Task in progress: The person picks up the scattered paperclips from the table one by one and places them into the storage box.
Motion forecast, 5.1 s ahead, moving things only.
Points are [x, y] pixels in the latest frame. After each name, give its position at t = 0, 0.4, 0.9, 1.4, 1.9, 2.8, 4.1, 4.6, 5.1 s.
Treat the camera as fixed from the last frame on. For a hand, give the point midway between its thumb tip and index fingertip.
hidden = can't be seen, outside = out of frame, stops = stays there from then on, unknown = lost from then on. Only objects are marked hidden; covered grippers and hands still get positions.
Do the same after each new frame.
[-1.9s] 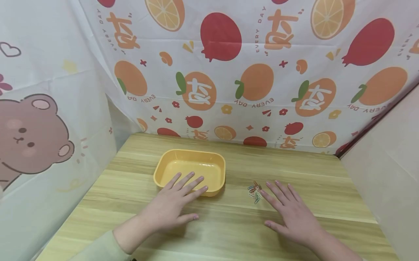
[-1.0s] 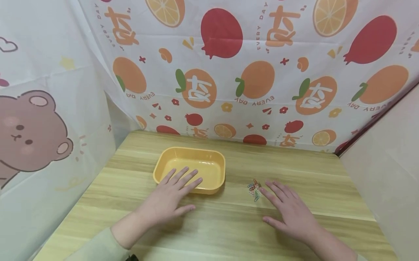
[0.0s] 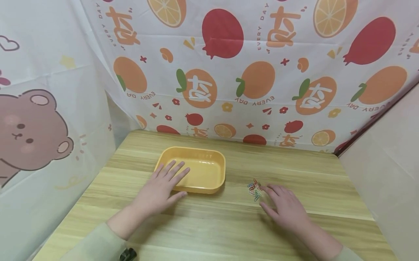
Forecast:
left hand: [177, 182] [175, 180] [174, 177] [174, 174] [173, 171] unknown
right hand: [250, 196] [249, 195] [250, 193] [252, 191] [252, 189] stops

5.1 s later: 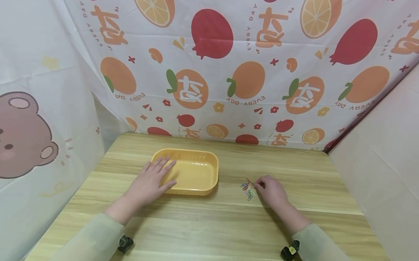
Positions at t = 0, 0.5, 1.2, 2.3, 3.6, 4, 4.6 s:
orange-red paperclip: [253, 184] [253, 183] [247, 179] [215, 170] [187, 173] [187, 179] [190, 183]
right hand: [245, 187] [244, 185] [236, 181] [205, 171] [176, 175] [177, 181] [178, 183]

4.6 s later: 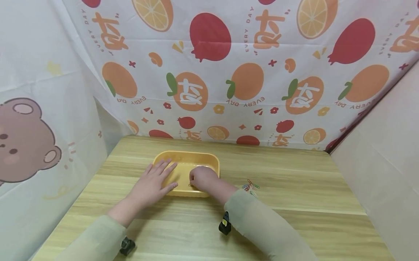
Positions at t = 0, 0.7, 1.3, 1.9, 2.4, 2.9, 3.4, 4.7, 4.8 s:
right hand: [180, 185] [178, 177] [184, 167] [198, 171] [217, 177] [237, 184] [243, 186] stops

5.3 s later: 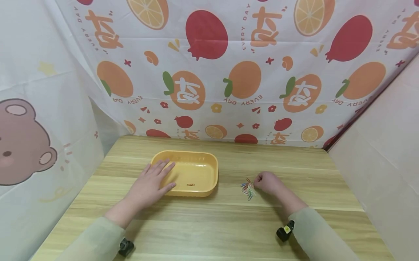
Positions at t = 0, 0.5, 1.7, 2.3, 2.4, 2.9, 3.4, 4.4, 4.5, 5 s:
green paperclip: hidden hidden hidden hidden hidden [253, 185] [254, 183] [248, 176] [247, 175] [238, 170]
right hand: [247, 186] [246, 187] [246, 187] [246, 187] [245, 188] [245, 187] [245, 185] [238, 178] [237, 176] [228, 172]

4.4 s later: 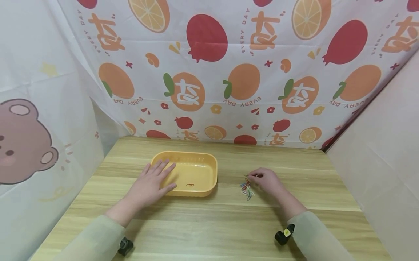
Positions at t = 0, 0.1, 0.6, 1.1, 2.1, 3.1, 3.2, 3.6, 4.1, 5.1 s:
green paperclip: [247, 176] [246, 175] [237, 170] [225, 167] [195, 166] [190, 177] [189, 178] stops
right hand: [237, 178] [236, 177] [228, 172] [215, 168] [185, 168] [183, 179] [183, 179] [184, 181] [178, 179] [192, 164]

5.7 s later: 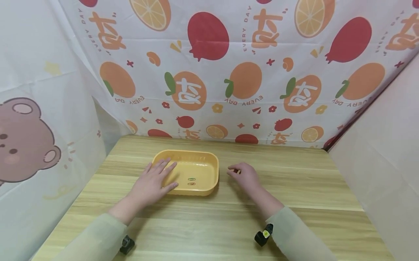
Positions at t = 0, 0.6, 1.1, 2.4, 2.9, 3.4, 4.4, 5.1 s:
right hand: [217, 170] [241, 183] [242, 186] [244, 188] [246, 190] [247, 193] [247, 190] [242, 186]

